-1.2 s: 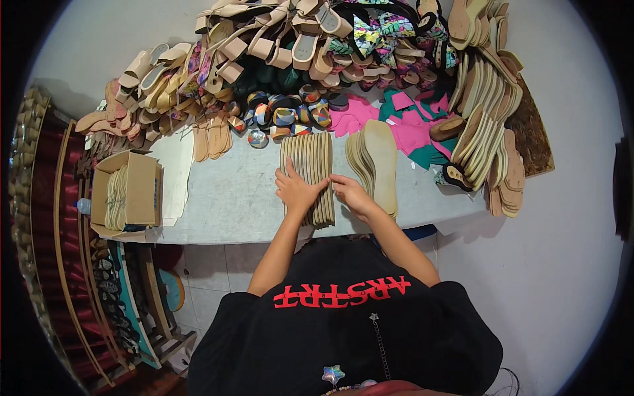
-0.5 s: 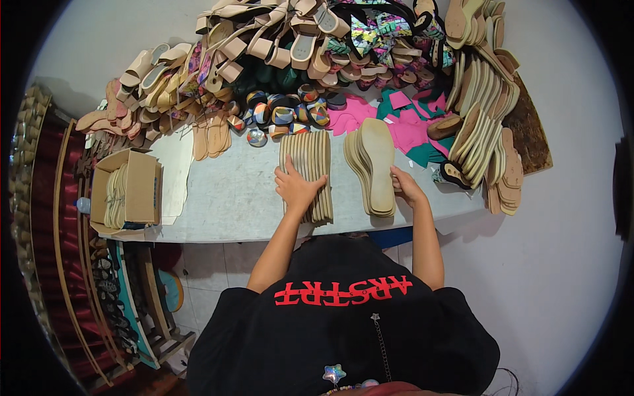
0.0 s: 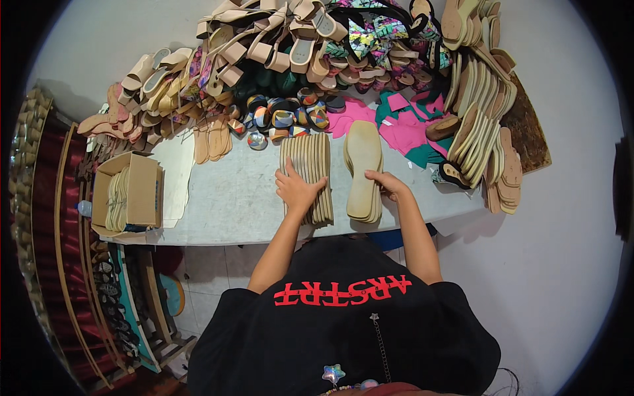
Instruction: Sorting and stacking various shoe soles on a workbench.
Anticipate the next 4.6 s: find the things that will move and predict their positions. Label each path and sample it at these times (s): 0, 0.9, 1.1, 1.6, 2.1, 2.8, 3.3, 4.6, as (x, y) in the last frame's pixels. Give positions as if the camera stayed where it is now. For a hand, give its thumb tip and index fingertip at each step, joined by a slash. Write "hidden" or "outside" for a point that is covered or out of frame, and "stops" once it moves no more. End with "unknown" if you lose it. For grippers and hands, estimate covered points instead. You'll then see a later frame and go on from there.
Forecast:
stack of beige soles: (307, 176) (307, 176) (307, 176) (308, 179) (308, 182) (306, 182) (307, 182) (327, 176)
stack of beige soles with pink printed backs: (364, 170) (368, 171) (357, 172) (357, 175) (351, 176) (348, 177) (349, 176) (368, 159)
left hand: (323, 180)/(285, 159) (324, 180)/(286, 160) (325, 179)/(287, 159) (305, 175)/(295, 170) (307, 181)/(299, 174) (285, 174)/(286, 171) (289, 178)/(294, 176) (309, 172)/(315, 169)
right hand: (366, 173)/(366, 179) (352, 178)/(388, 171) (341, 176)/(379, 167) (362, 166)/(379, 158) (351, 178)/(366, 161) (363, 165)/(372, 169) (354, 170)/(368, 169) (383, 163)/(366, 163)

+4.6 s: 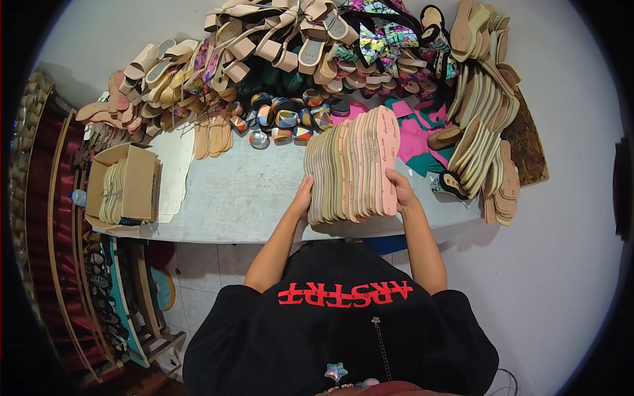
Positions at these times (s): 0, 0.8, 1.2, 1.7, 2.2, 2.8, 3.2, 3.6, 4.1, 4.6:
stack of beige soles: (328, 179) (322, 218) (321, 218) (326, 218) (326, 222) (321, 211) (317, 195) stops
stack of beige soles with pink printed backs: (371, 165) (333, 161) (328, 158) (334, 159) (321, 161) (335, 161) stops
left hand: (310, 175)/(316, 172) (313, 173)/(310, 170) (304, 145)/(336, 148) (304, 171)/(321, 166) (320, 178)/(326, 171) (292, 162)/(299, 159) (287, 167)/(298, 165) unknown
right hand: (386, 170)/(369, 168) (328, 172)/(352, 154) (322, 170)/(348, 152) (342, 162)/(353, 153) (332, 170)/(345, 151) (355, 161)/(343, 151) (366, 151)/(360, 151) (393, 153)/(384, 149) (399, 173)/(388, 161) (394, 218)/(399, 200)

